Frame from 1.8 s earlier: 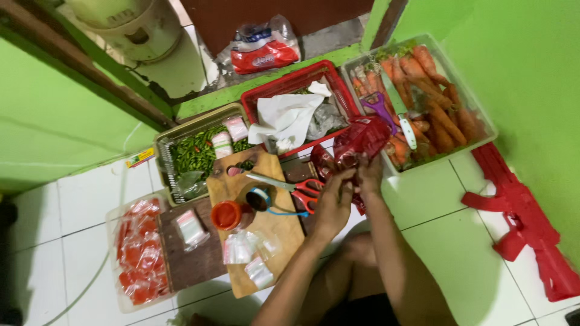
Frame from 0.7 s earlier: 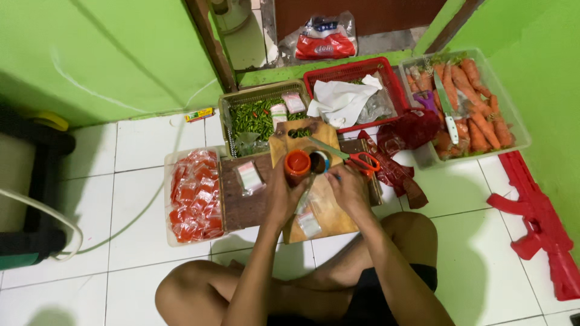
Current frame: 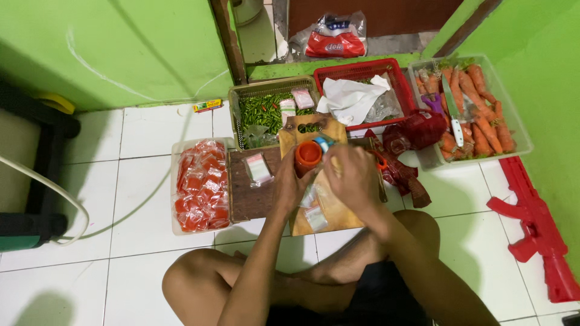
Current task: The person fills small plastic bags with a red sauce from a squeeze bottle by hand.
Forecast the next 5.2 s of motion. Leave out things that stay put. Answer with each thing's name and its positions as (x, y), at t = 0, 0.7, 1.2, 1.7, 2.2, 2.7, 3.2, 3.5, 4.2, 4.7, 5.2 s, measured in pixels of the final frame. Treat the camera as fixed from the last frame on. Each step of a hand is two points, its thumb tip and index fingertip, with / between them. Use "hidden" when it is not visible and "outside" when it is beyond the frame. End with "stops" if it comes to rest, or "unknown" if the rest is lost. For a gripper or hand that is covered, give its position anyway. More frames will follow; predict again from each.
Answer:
squeeze bottle of red sauce: (307, 157) (302, 158) (301, 161) (299, 163) (299, 166) (305, 160) (309, 165) (311, 167) (306, 160) stops
blue nozzle cap with strap: (322, 145) (328, 145) (310, 155) (307, 157) (306, 155) (303, 146) (312, 153) (318, 157) (308, 148) stops
left hand: (322, 171)/(301, 144) (317, 171)/(296, 144) (313, 172)/(300, 144) (312, 174)/(300, 144) (309, 178)/(299, 154) (321, 172)/(308, 146) (320, 182)/(311, 176) (321, 177)/(309, 149) (320, 167)/(302, 140) (289, 186)/(287, 182) (297, 194)/(298, 183)
right hand: (324, 159)/(327, 156) (334, 162)/(332, 134) (320, 167)/(308, 145) (319, 163)/(306, 148) (296, 151)/(304, 134) (320, 130)/(313, 123) (299, 154)/(295, 148) (309, 129)/(316, 128) (318, 129)/(324, 126) (314, 192)/(318, 190) (309, 199)/(317, 190)

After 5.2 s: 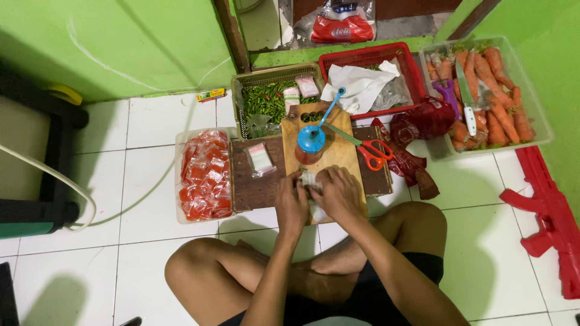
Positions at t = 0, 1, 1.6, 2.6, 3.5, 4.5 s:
left hand: (298, 185)/(299, 174) (303, 183)/(301, 173) (329, 190)/(324, 181) (310, 185)/(306, 187) (310, 184)/(303, 190) (313, 193)/(309, 180)
right hand: (311, 190)/(320, 181) (320, 177)/(321, 173) (327, 183)/(324, 180) (316, 184)/(321, 183) stops

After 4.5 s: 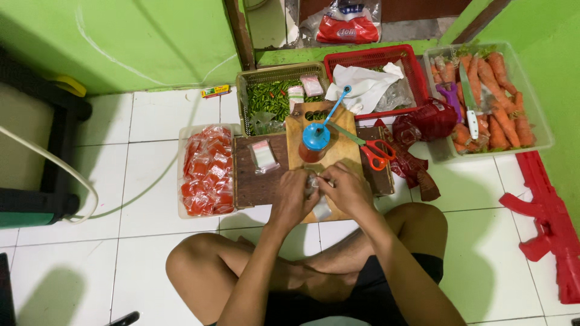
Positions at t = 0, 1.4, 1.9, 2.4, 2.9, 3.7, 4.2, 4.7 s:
squeeze bottle of red sauce: (313, 149) (328, 149) (306, 165) (303, 168) (308, 168) (319, 153) stops
blue nozzle cap with strap: (316, 137) (308, 152) (290, 172) (287, 175) (293, 174) (325, 140) stops
small clear zip bag: (313, 183) (280, 172) (282, 181) (281, 185) (285, 187) (298, 176) (312, 183) (304, 182)
left hand: (318, 191)/(314, 178) (288, 177)/(276, 164) (293, 183)/(287, 171) (282, 173)/(287, 171) (284, 175)/(289, 173) (300, 180)/(289, 159) (315, 178)/(313, 173) (301, 179)/(303, 175)
right hand: (317, 182)/(323, 181) (338, 161)/(329, 135) (320, 153)/(309, 151) (313, 154)/(309, 157) (321, 156)/(313, 157) (328, 169)/(334, 163) (316, 179)/(318, 173) (306, 178)/(307, 174)

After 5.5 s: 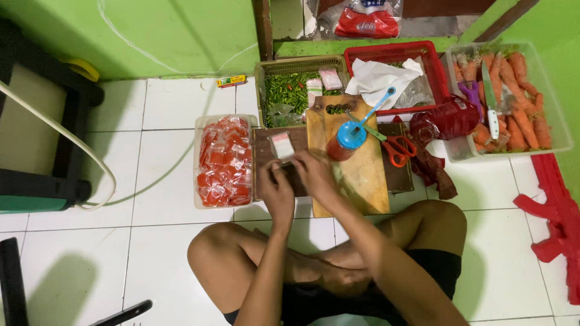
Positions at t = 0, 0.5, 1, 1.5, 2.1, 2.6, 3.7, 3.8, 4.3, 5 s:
small clear zip bag: hidden (327, 173) (336, 173) (331, 170) (337, 171) (339, 170) (336, 179) (336, 179) (334, 174) (314, 166)
left hand: (274, 165)/(278, 162) (318, 171)/(317, 167) (340, 169)/(340, 168) (339, 170)/(332, 159) (341, 179)/(335, 179) (341, 173)/(337, 177) (345, 190)/(342, 172) (343, 189)/(339, 175) (340, 182)/(334, 168) (320, 171)/(309, 158)
right hand: (293, 161)/(290, 156) (329, 182)/(326, 174) (346, 171)/(338, 164) (341, 172)/(341, 169) (342, 177)/(347, 176) (341, 177)/(344, 172) (341, 182)/(343, 179) (340, 181)/(344, 177) (339, 181)/(337, 176) (330, 159)/(359, 132)

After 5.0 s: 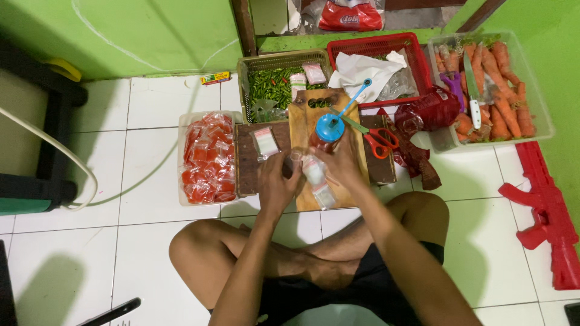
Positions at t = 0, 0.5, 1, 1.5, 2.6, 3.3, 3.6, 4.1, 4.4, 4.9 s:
squeeze bottle of red sauce: (324, 139) (309, 148) (300, 155) (300, 157) (326, 139) stops
blue nozzle cap with strap: (330, 127) (292, 153) (284, 165) (284, 166) (333, 127) stops
small clear zip bag: (295, 160) (277, 164) (277, 175) (280, 178) (315, 167) (321, 168) (298, 166) (225, 161) hidden hidden
small clear zip bag: hidden hidden hidden hidden hidden hidden hidden hidden (300, 166) (313, 164)
left hand: (301, 165)/(290, 153) (285, 170)/(274, 156) (277, 166)/(281, 163) (277, 165)/(281, 162) (318, 168)/(309, 152) (316, 159)/(320, 156) (298, 160)/(300, 156) (227, 162)/(221, 156) (269, 162)/(275, 155) (315, 162)/(316, 162)
right hand: (311, 154)/(339, 125) (326, 145)/(307, 134) (311, 147)/(298, 146) (308, 147)/(303, 150) (332, 152)/(333, 150) (327, 162)/(327, 158) (303, 163)/(304, 158) (239, 152)/(240, 137) (304, 168)/(298, 167) (323, 166)/(313, 155)

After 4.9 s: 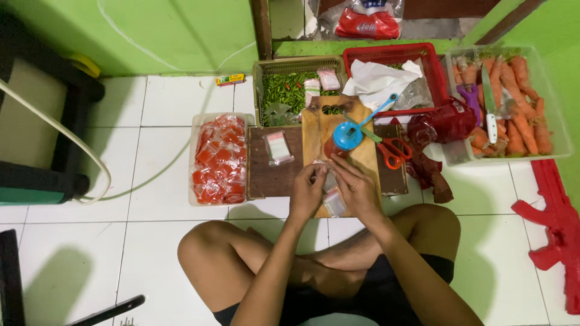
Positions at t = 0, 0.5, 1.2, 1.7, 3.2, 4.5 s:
squeeze bottle of red sauce: (339, 146) (339, 146) (339, 146) (339, 146) (338, 142) (314, 163)
blue nozzle cap with strap: (347, 136) (347, 136) (347, 136) (347, 136) (340, 129) (297, 171)
small clear zip bag: (324, 170) (330, 173) (331, 171) (332, 178) (303, 168) (291, 182)
left hand: (326, 169)/(328, 169) (332, 170)/(323, 155) (333, 178)/(328, 176) (338, 189)/(339, 166) (310, 169)/(299, 159) (289, 170)/(293, 168)
right hand: (335, 173)/(325, 162) (337, 172)/(338, 167) (335, 178)/(340, 179) (335, 176)/(340, 178) (322, 154)/(346, 127) (327, 152)/(320, 153)

